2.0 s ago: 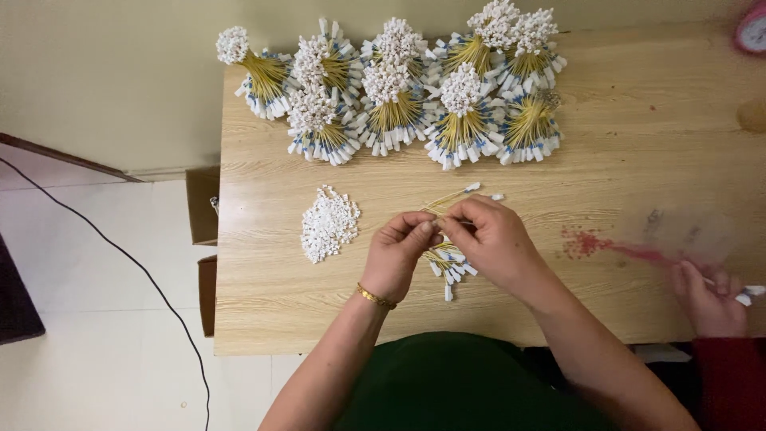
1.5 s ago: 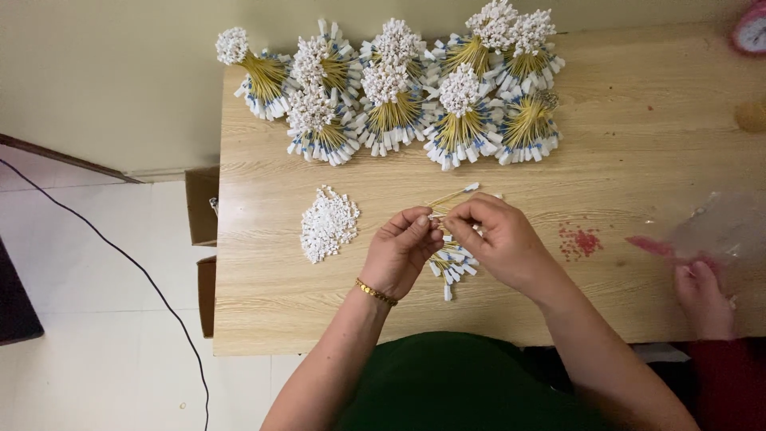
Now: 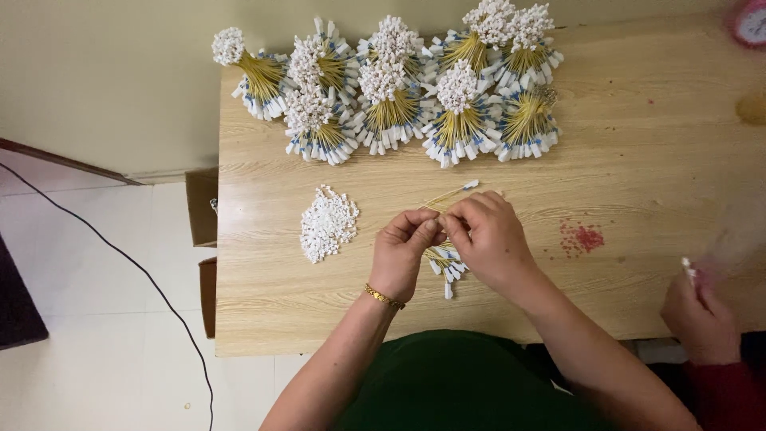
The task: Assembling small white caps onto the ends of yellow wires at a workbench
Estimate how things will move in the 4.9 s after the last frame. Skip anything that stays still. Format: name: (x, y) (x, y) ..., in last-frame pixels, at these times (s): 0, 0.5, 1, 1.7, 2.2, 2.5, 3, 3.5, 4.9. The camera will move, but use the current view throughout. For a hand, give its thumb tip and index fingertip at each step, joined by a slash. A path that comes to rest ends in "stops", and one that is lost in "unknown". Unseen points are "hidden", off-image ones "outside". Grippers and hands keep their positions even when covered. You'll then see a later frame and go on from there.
yellow wire with white connector: (469, 207) (507, 197) (519, 183) (546, 180) stops
yellow wire with white connector: hidden hidden hidden (463, 197) (457, 214) (452, 242) (457, 238) (466, 234) (469, 230)
left hand: (433, 221)/(435, 214) (405, 227)/(402, 214) (447, 210)/(446, 198) (450, 204)/(447, 201) (423, 236)/(423, 232) (425, 247)/(426, 244) (433, 247)/(431, 241) (357, 221)/(347, 218) (425, 225)/(431, 214)
right hand: (445, 218)/(449, 224) (504, 205)/(507, 200) (523, 186)/(522, 181) (472, 194)/(469, 187) (494, 198)/(489, 192) (435, 243)/(433, 238) (443, 243)/(442, 240) (454, 237)/(455, 233) (449, 232)/(453, 235)

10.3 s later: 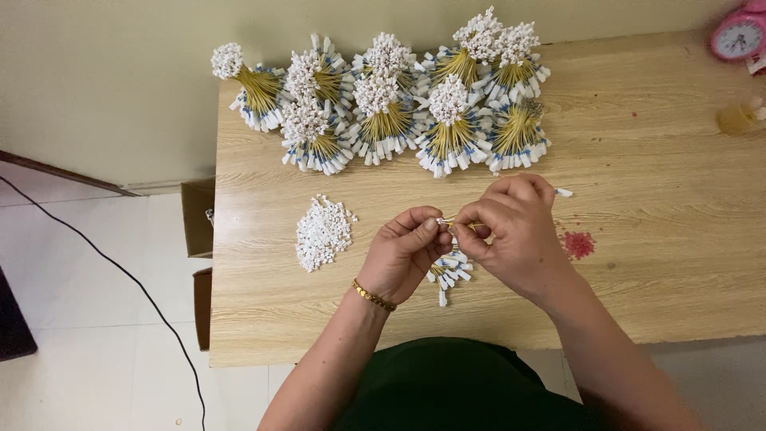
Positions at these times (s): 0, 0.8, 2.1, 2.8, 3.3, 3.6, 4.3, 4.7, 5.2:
yellow wire with white connector: (474, 224) (488, 211) (550, 190) stops
yellow wire with white connector: hidden hidden (456, 212) (440, 226) (451, 233) (455, 231) (464, 230) (480, 228) (482, 225)
left hand: (433, 222)/(438, 216) (406, 227)/(407, 209) (453, 214)/(448, 196) (433, 232)/(432, 231) (414, 238)/(408, 240) (356, 215)/(351, 214) (412, 219)/(416, 211) (425, 227)/(435, 221) (429, 230)/(436, 225)
right hand: (460, 219)/(463, 228) (472, 217)/(473, 216) (463, 213)/(461, 202) (441, 235)/(438, 231) (445, 235)/(445, 237) (441, 239)/(441, 236) (437, 233)/(442, 231) (444, 231)/(448, 236) (443, 228)/(446, 237)

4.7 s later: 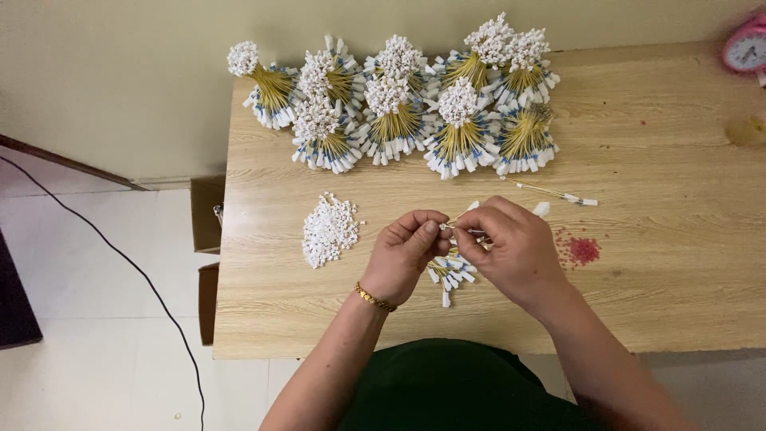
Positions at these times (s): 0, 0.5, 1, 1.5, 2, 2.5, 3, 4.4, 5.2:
yellow wire with white connector: (491, 224) (492, 222) (475, 219) (487, 219) (492, 217) (514, 213) (544, 198) hidden (549, 198)
yellow wire with white connector: hidden hidden hidden hidden hidden hidden hidden (469, 217) (437, 242)
left hand: (436, 222)/(445, 217) (439, 225)/(446, 221) (425, 211)/(434, 208) (430, 215)/(438, 213) (434, 218)/(440, 214) (392, 218)/(392, 204) (392, 225)/(391, 218) (411, 228)/(414, 226) (426, 245)/(425, 246)
right hand: (456, 225)/(460, 230) (454, 222)/(457, 230) (454, 231)/(446, 228) (455, 223)/(457, 223) (455, 219)/(461, 224) (482, 215)/(483, 210) (497, 203)/(500, 199) (503, 218)/(502, 189) (435, 241)/(435, 241)

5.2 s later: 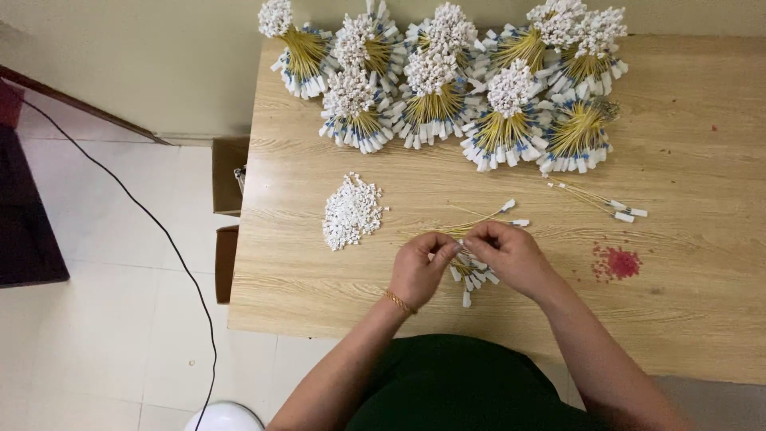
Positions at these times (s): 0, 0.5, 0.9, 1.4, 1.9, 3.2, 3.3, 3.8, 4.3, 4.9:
yellow wire with white connector: (469, 243) (489, 214) (511, 233) (518, 248) (522, 248) (522, 251) (525, 252) (563, 262) (605, 271) (571, 247)
left hand: (458, 244)/(456, 246) (390, 208)/(387, 205) (458, 208)/(452, 199) (467, 232)/(473, 222) (468, 233)/(473, 224) (481, 227)/(487, 220) (483, 225)/(489, 217) (517, 244)/(521, 237) (546, 254)/(549, 246) (515, 238)/(517, 231)
right hand: (467, 242)/(467, 241) (478, 221)/(477, 220) (482, 231)/(485, 227) (494, 245)/(499, 248) (497, 244)/(502, 247) (526, 253)/(516, 254) (520, 265)/(516, 257) (561, 270)/(564, 273) (602, 278)/(600, 280) (553, 246)/(560, 254)

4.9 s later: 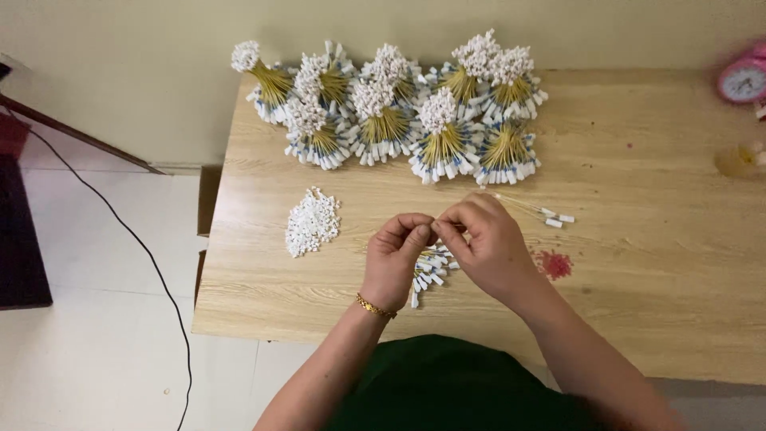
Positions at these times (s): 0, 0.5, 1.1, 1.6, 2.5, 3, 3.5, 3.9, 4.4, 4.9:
yellow wire with white connector: (458, 226) (539, 221) (556, 220) stops
yellow wire with white connector: hidden hidden (424, 216) (439, 215) (443, 229) (445, 234) (428, 240) (444, 228) (440, 235) (449, 240)
pile of small white caps: (312, 221) (312, 221) (312, 221) (312, 221) (312, 221) (312, 221) (312, 221) (317, 215) (328, 219) (325, 224)
left hand: (426, 227)/(428, 221) (422, 229)/(418, 225) (419, 227)/(415, 225) (424, 236)/(413, 207) (444, 229)/(442, 226) (418, 248)/(421, 248) (420, 248)/(416, 248) (328, 198)/(298, 186) (362, 209)/(351, 190) (366, 207)/(366, 205)
right hand: (437, 222)/(443, 229) (510, 212)/(516, 212) (443, 212)/(441, 196) (462, 217)/(453, 203) (458, 228)/(445, 196) (468, 233)/(463, 221) (438, 233)/(436, 236) (465, 236)/(462, 241) (454, 246)/(451, 246) (458, 247)/(457, 249)

